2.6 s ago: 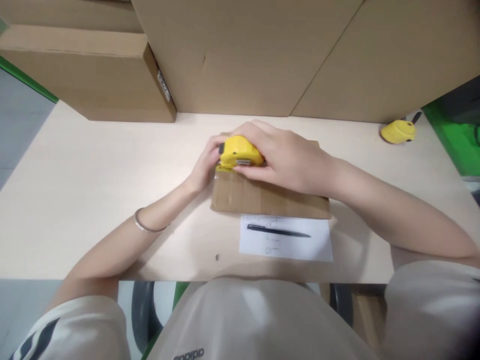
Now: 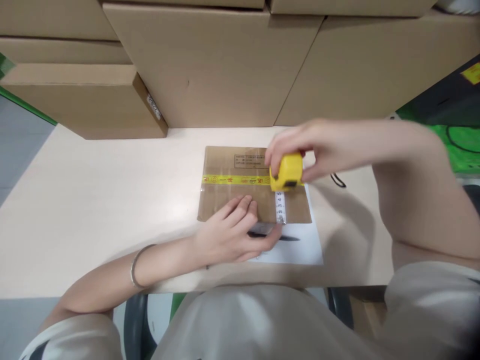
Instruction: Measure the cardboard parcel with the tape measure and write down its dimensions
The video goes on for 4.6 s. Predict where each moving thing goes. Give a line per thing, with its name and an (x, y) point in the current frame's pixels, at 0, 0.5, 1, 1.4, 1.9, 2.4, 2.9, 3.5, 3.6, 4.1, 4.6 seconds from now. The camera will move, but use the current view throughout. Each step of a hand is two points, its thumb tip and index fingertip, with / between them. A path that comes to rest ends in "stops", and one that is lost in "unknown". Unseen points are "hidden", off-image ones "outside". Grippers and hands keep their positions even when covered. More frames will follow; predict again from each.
yellow tape measure with black strap: (287, 172) (333, 150) (382, 136) (253, 125) (348, 142) (317, 139) (280, 77) (257, 168) stops
cardboard parcel with yellow tape: (254, 184) (253, 183) (263, 179) (267, 180) (267, 176) (265, 175) (255, 168) (259, 179) stops
black pen: (273, 237) (273, 237) (273, 237) (273, 237) (273, 237) (273, 237) (273, 237) (273, 237) (273, 237) (298, 277) (310, 257)
left hand: (265, 243)/(276, 223) (205, 156)/(211, 152) (203, 174)/(210, 144) (219, 218)/(193, 142) (219, 215)/(212, 157) (218, 216)/(203, 149) (199, 149)/(214, 134) (216, 154)/(228, 159) (216, 158)/(218, 148) (214, 167)/(216, 141) (212, 166)/(216, 148)
right hand: (274, 154)/(269, 161) (328, 156)/(330, 158) (390, 132)/(357, 145) (239, 150)/(253, 124) (342, 170)/(339, 143) (311, 168)/(315, 148) (269, 97)/(254, 52) (268, 162)/(265, 147) unknown

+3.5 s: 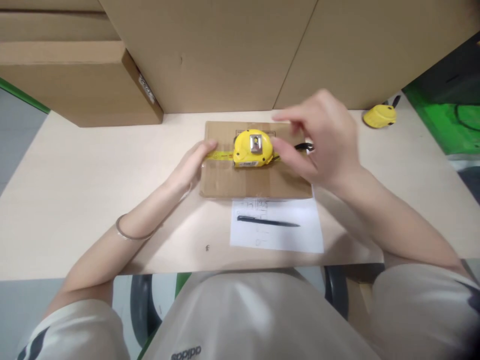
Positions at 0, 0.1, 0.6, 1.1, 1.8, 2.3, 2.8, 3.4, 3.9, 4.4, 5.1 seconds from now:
black pen: (268, 221) (268, 221) (292, 252) (303, 234) (294, 228) (299, 226) (302, 231) (299, 230) (300, 235) (296, 229) (295, 231)
left hand: (211, 135)/(224, 141) (212, 139)/(214, 131) (210, 148)/(212, 123) (208, 148)/(212, 130) (209, 148)/(214, 141) (208, 147)/(214, 139) (208, 149)/(212, 136) (208, 149)/(212, 135) (208, 149)/(212, 135) (208, 148)/(214, 138) (208, 148)/(214, 141)

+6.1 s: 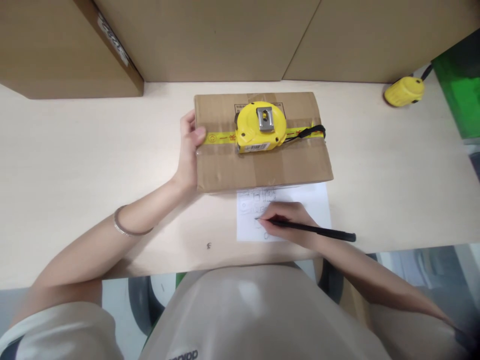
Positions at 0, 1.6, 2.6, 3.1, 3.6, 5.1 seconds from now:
yellow tape measure with black strap: (261, 126) (261, 126) (266, 120) (372, 121) (219, 130) (312, 166)
cardboard parcel with yellow tape: (261, 141) (262, 149) (262, 151) (261, 151) (260, 154) (264, 141)
black pen: (306, 228) (271, 219) (279, 215) stops
left hand: (199, 127)/(202, 118) (202, 134)/(205, 109) (201, 137)/(215, 122) (199, 131)/(213, 120) (163, 107)/(203, 104) (280, 239)/(294, 193)
right hand: (263, 222)/(268, 228) (300, 220)/(305, 228) (266, 140)/(250, 104) (365, 141)/(359, 104) (227, 143)/(204, 115) (333, 166)/(302, 182)

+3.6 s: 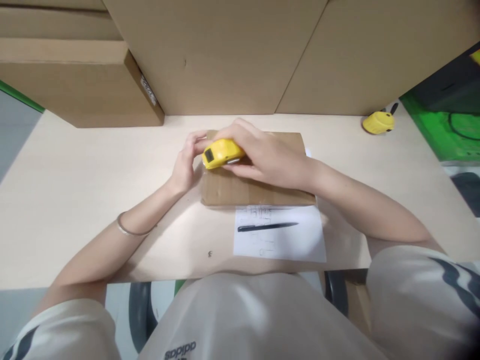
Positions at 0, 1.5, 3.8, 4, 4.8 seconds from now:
yellow tape measure with black strap: (223, 154) (295, 183) (266, 119) (215, 126) (256, 149)
cardboard parcel with yellow tape: (257, 172) (256, 163) (275, 159) (272, 161) (261, 167)
left hand: (183, 137)/(212, 134) (272, 243)/(282, 204) (224, 201)/(209, 127) unknown
right hand: (228, 164)/(213, 144) (308, 182)/(285, 194) (266, 146)/(274, 127) (215, 147)/(215, 123) unknown

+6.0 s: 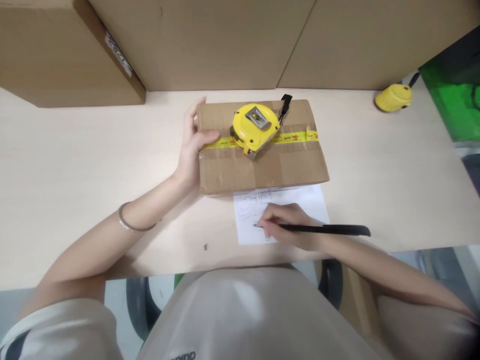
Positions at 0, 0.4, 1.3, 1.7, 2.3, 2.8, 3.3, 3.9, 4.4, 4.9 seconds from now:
black pen: (312, 229) (290, 222) (296, 231) (288, 225) (291, 226) (301, 224) (298, 226) (289, 223) (271, 211) (269, 216)
right hand: (259, 226)/(265, 229) (249, 225)/(258, 224) (255, 223)/(266, 227) (249, 228)/(258, 232) (251, 226)/(263, 230) (255, 226)/(270, 228) (257, 225)/(270, 227) (249, 227)/(261, 230) (277, 218)/(291, 222) (297, 166)/(302, 147)

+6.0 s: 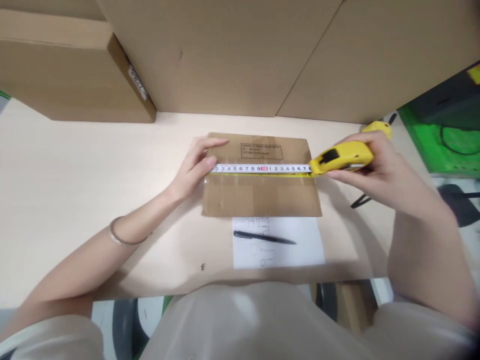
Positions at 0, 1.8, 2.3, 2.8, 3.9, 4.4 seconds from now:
yellow tape measure with black strap: (343, 157) (284, 111) (308, 221) (347, 157) hidden hidden
cardboard parcel with yellow tape: (261, 176) (266, 174) (266, 174) (261, 173) (284, 170) (284, 170)
left hand: (215, 161)/(223, 142) (278, 255)/(292, 215) (276, 240)/(274, 213) (212, 139)/(226, 136) (225, 214)/(227, 153) (222, 219)/(216, 138)
right hand: (323, 176)/(333, 149) (285, 119)/(269, 105) (314, 229)/(306, 225) (335, 167)/(332, 157) unknown

